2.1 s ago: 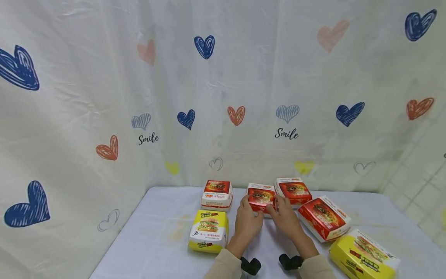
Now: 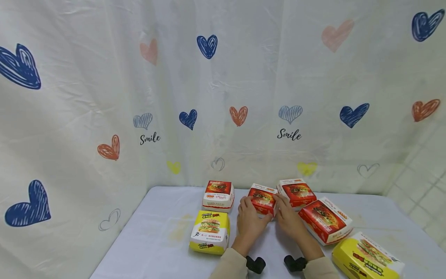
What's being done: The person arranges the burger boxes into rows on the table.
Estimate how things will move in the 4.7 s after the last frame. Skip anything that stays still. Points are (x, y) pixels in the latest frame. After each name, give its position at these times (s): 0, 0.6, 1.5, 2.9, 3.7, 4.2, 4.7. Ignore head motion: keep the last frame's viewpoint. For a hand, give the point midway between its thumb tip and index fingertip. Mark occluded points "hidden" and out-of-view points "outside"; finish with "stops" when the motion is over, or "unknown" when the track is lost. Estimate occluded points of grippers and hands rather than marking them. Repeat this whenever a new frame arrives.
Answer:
left hand: (268, 207) (267, 206) (267, 205) (262, 202) (259, 202) stops

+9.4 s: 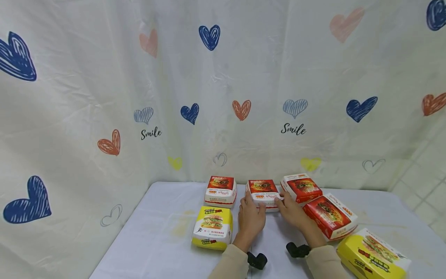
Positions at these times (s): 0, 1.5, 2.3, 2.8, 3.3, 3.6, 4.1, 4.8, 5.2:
left hand: (262, 198) (261, 198) (261, 197) (267, 193) (276, 191) (281, 194) (296, 209) (313, 211) (319, 211)
right hand: (283, 198) (283, 200) (283, 201) (285, 196) (293, 189) (315, 181) (338, 195) (351, 205) (350, 215)

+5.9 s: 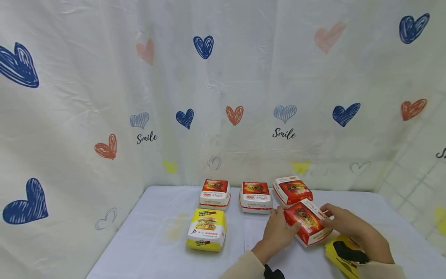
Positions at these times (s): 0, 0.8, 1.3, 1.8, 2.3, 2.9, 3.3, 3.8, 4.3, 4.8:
red and white burger box: (307, 221) (285, 227) (277, 229) (274, 230) (273, 230) (272, 230) stops
left hand: (301, 217) (279, 222) (269, 223) (267, 223) (265, 223) (269, 225) (271, 227) (270, 227) (267, 226) (262, 224)
right hand: (324, 218) (302, 222) (295, 223) (291, 219) (289, 218) (288, 218) (287, 222) (288, 223) (289, 225) (292, 224)

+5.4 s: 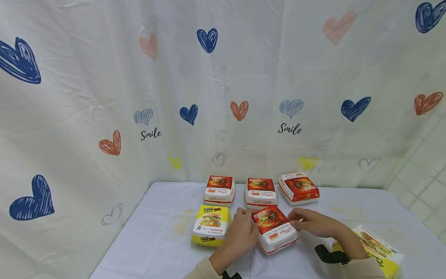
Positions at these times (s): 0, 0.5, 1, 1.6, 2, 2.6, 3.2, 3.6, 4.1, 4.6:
left hand: (264, 220) (265, 218) (266, 218) (266, 217) (266, 217) (265, 217) (263, 217) (263, 217) (267, 216) (272, 203)
right hand: (296, 224) (293, 223) (291, 222) (289, 222) (288, 223) (287, 224) (286, 224) (286, 223) (292, 213) (308, 200)

